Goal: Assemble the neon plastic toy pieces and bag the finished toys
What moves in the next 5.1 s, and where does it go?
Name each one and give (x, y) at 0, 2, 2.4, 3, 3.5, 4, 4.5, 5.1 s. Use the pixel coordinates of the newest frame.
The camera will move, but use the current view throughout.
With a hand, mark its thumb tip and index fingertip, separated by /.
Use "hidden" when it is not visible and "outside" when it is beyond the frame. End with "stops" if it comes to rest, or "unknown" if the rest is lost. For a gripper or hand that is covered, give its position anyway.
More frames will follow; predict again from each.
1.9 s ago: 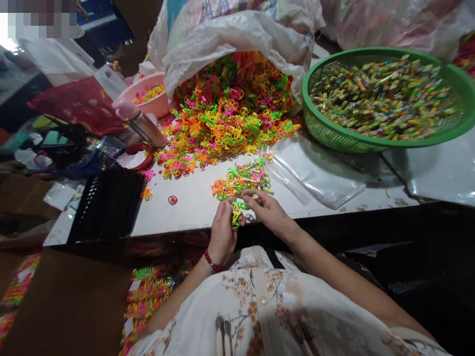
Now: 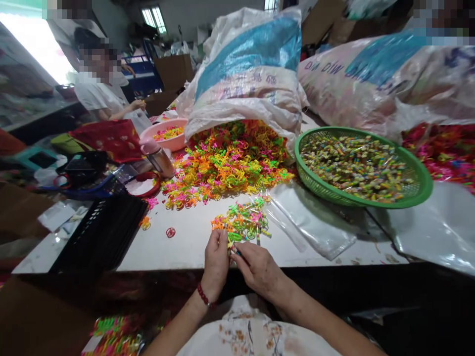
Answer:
handful of small candy tubes: hidden hidden hidden (254, 207) (255, 209) (259, 212) (259, 220) (262, 228)
yellow plastic toy piece: hidden hidden hidden (223, 202) (226, 210) (238, 216) (243, 220) (247, 225)
left hand: (226, 230)/(226, 241) (220, 209)/(217, 209) (248, 214)/(250, 211) (228, 202)/(225, 203) (227, 202)/(224, 208) (238, 203)/(237, 209) (242, 207)/(240, 214) (247, 209)/(244, 215)

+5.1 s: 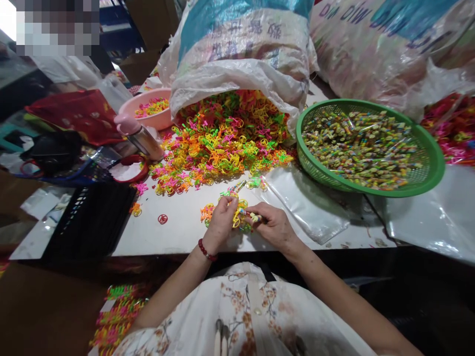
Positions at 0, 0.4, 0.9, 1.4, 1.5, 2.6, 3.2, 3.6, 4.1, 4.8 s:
handful of small candy tubes: (255, 218) (250, 220) (262, 202) (254, 207) (250, 209) (246, 215) (249, 218) (248, 224) (275, 193) (255, 211)
green plastic toy piece: hidden hidden hidden hidden hidden (226, 201) (236, 208) (238, 208) hidden hidden
left hand: (240, 198)/(237, 203) (239, 198)/(238, 204) (202, 185)/(202, 180) (183, 177)/(180, 183) (179, 179)/(176, 184) (223, 197)/(224, 203) (233, 201)/(232, 208) (231, 203)/(231, 211) (202, 189)/(200, 192) (192, 193)/(196, 186)
right hand: (248, 220)/(242, 212) (246, 222)/(239, 218) (256, 203)/(258, 210) (247, 208)/(244, 209) (242, 210)/(239, 212) (238, 218)/(240, 223) (242, 219)/(242, 222) (242, 225)/(237, 227) (270, 196)/(273, 187) (246, 212)/(246, 208)

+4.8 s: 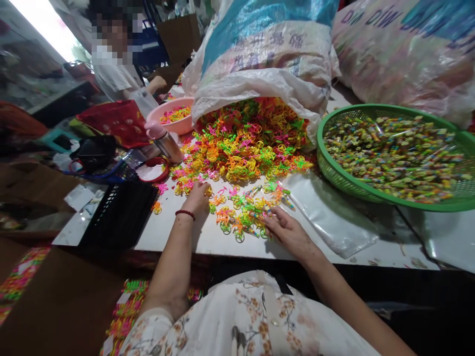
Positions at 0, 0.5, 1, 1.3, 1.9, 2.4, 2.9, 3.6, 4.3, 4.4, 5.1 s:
handful of small candy tubes: (272, 217) (268, 221) (268, 220) (266, 222) (264, 228) (256, 233) (292, 205) (271, 219) (267, 224) (268, 224) (264, 228)
orange plastic toy piece: hidden (213, 191) (241, 218) (247, 222) (251, 228) (248, 234) (281, 194) stops
yellow-orange plastic toy bicycle: hidden hidden hidden hidden hidden hidden hidden (227, 212) (248, 227) (248, 227) (245, 229)
left hand: (208, 195)/(212, 188) (212, 184)/(208, 185) (245, 206)/(241, 204) (248, 204)/(244, 206) (254, 210)/(249, 212) (251, 212)/(247, 214) (218, 203)/(214, 201) (223, 208)/(223, 205) (247, 216)/(244, 210) stops
right hand: (264, 217)/(262, 213) (260, 222)/(256, 224) (261, 221)/(257, 217) (261, 223)/(256, 222) (259, 231)/(254, 230) (254, 238)/(251, 242) (292, 204)/(287, 201) (262, 221)/(265, 218) (258, 222)/(257, 219) (257, 223)/(257, 220) (258, 227)/(255, 225)

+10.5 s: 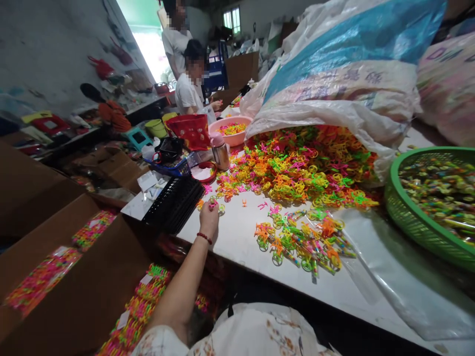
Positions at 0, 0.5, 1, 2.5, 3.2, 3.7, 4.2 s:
handful of small candy tubes: hidden (418, 249) (346, 265) (331, 281) (316, 258) (310, 262) (304, 264)
pink plastic toy piece: (212, 206) (219, 198) (226, 191) (305, 252) (293, 249) (291, 255) (289, 258)
left hand: (222, 206)/(219, 207) (272, 202)/(265, 202) (235, 194)/(231, 194) (306, 258)/(314, 253) (295, 243)/(288, 240) unknown

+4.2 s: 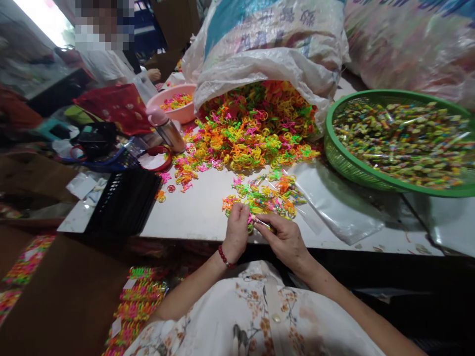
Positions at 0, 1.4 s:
left hand: (249, 205)/(247, 213) (164, 176)/(167, 180)
right hand: (257, 225)/(253, 218) (263, 232)/(259, 232)

